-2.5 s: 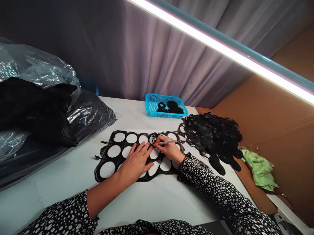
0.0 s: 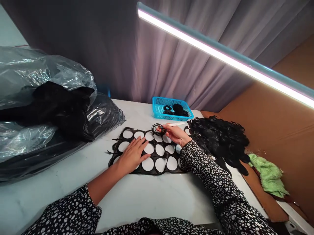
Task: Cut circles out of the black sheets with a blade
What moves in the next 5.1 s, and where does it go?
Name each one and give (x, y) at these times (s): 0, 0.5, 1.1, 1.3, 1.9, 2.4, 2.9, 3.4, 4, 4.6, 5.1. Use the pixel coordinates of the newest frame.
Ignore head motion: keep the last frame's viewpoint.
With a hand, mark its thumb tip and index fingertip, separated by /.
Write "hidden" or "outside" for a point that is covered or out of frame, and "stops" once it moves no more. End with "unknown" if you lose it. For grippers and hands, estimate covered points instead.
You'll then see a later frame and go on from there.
white-handled blade: (175, 125) (182, 120) (163, 148) (163, 148) (165, 145) (165, 140) (189, 126) (163, 165) (158, 186) (206, 131) (199, 123)
bunch of black cut rings: (158, 129) (169, 122) (164, 128) (162, 130) (157, 137) (158, 149) (176, 127) (152, 165) (148, 163) (204, 131) (189, 127)
left hand: (150, 154)/(149, 142) (149, 154)/(149, 142) (149, 172)/(148, 157) (149, 172)/(148, 157) (148, 172)/(148, 157) (147, 177)/(148, 160) (145, 180)/(149, 162) (145, 188)/(146, 173) (143, 187)/(146, 174) (174, 169)/(179, 157) (186, 154)/(190, 146)
right hand: (161, 126)/(166, 127) (170, 115)/(173, 116) (150, 152)/(155, 155) (149, 153)/(154, 155) (159, 140)/(160, 143) (157, 144)/(161, 144) (174, 120)/(176, 123) (149, 170)/(154, 173) (149, 170)/(150, 175) (205, 130)/(207, 128) (187, 122)/(191, 124)

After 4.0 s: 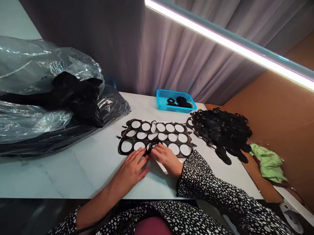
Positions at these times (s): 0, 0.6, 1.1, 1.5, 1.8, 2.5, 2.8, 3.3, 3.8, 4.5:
white-handled blade: (161, 166) (207, 119) (201, 112) (217, 110) (236, 104) (177, 119) (172, 123) (171, 123) (175, 118) (171, 127)
black sheet with round holes: (155, 138) (155, 138) (155, 138) (156, 136) (168, 135) (165, 138) stops
bunch of black cut rings: (152, 147) (205, 119) (191, 116) (201, 112) hidden hidden hidden hidden hidden hidden
left hand: (148, 167)/(150, 157) (176, 153)/(180, 142) (188, 142)/(191, 135) (189, 138)/(196, 127) (203, 135)/(212, 122) (161, 141)/(161, 133) (160, 144)/(160, 134) (160, 144)/(161, 135) (160, 145)/(161, 135) (162, 146)/(161, 135)
right hand: (153, 153)/(154, 157) (207, 118)/(208, 117) (189, 111)/(193, 113) (205, 106)/(207, 107) (225, 97)/(228, 99) (165, 122)/(168, 124) (163, 126)/(165, 128) (162, 127)/(164, 128) (165, 121)/(167, 123) (161, 129)/(163, 131)

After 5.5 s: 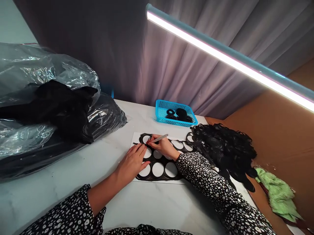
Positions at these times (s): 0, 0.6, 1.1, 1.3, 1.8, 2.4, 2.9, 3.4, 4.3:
white-handled blade: (158, 138) (155, 147) (202, 123) (198, 127) (181, 124) (194, 135) (196, 141) (199, 144) (201, 131)
bunch of black cut rings: hidden hidden hidden (186, 131) (168, 131) (179, 142) (183, 139) (185, 141) (190, 136)
left hand: (149, 159)/(148, 148) (149, 160)/(150, 151) (148, 160)/(149, 150) (147, 157)/(149, 151) (161, 154)/(167, 145) (175, 142)/(181, 136) (176, 138)/(183, 130) (177, 138)/(187, 132) (168, 141)/(172, 131)
right hand: (148, 143)/(152, 145) (147, 147)/(148, 149) (190, 119)/(191, 123) (184, 127)/(186, 129) (172, 121)/(174, 122) (187, 136)/(187, 139) (198, 138)/(195, 141) (203, 141)/(198, 144) (207, 130)/(204, 133)

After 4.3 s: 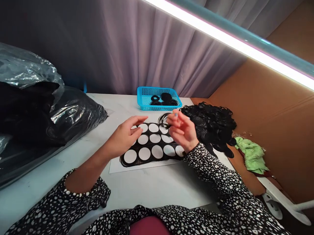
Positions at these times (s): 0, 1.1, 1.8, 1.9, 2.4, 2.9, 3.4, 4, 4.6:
white-handled blade: (176, 116) (155, 149) (145, 134) (144, 137) (144, 141) (143, 154) (178, 116) (163, 125) (156, 147)
bunch of black cut rings: (166, 122) (146, 142) (136, 143) (136, 143) (135, 145) (134, 146) (167, 120) (160, 130) hidden
left hand: (145, 131)/(149, 120) (139, 161)/(144, 151) (134, 166)/(134, 155) (133, 166)/(134, 155) (133, 166)/(135, 155) (133, 166)/(135, 156) (132, 163)/(132, 157) (137, 131)/(139, 125) (142, 169)/(141, 155)
right hand: (180, 113)/(179, 116) (144, 150)/(145, 151) (133, 145)/(140, 142) (131, 147)/(138, 145) (129, 150)/(136, 149) (131, 154)/(133, 155) (165, 114)/(170, 117) (163, 123)/(166, 124) (143, 153)/(148, 154)

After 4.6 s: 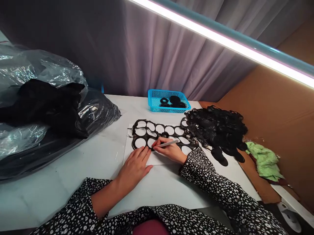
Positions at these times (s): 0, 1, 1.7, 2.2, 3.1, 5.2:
white-handled blade: (167, 144) (160, 135) (154, 146) (151, 159) (207, 124) (245, 115)
black sheet with round holes: (161, 136) (161, 136) (161, 136) (161, 136) (161, 136) (223, 117)
bunch of black cut rings: hidden (150, 141) (142, 144) (143, 142) (185, 131) (164, 104)
left hand: (152, 163)/(152, 150) (145, 166)/(145, 155) (141, 167)/(145, 158) (140, 167)/(143, 158) (193, 134)/(194, 128) (164, 103)/(167, 102)
right hand: (154, 148)/(159, 149) (146, 141)/(152, 141) (141, 150)/(146, 152) (145, 148)/(146, 151) (194, 125)/(195, 129) (246, 113)/(253, 114)

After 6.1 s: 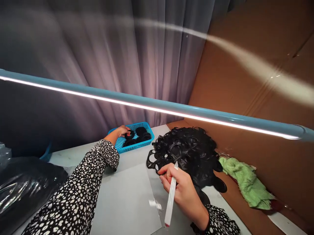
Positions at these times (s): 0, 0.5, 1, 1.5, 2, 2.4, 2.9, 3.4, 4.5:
white-handled blade: (171, 196) (167, 206) outside outside (133, 196) outside outside (149, 155) (166, 160)
bunch of black cut rings: (130, 134) (126, 142) stops
black sheet with mesh circles: outside outside outside outside (63, 209) outside (114, 228) (104, 189) (105, 205)
left hand: (134, 130)/(133, 130) (128, 132)/(127, 129) outside unknown
right hand: (161, 178)/(170, 186) (156, 189)/(163, 197) (141, 228)/outside outside (119, 198)/(110, 189) outside (164, 223)/(163, 225) (141, 146)/(145, 150) (161, 150)/(162, 154)

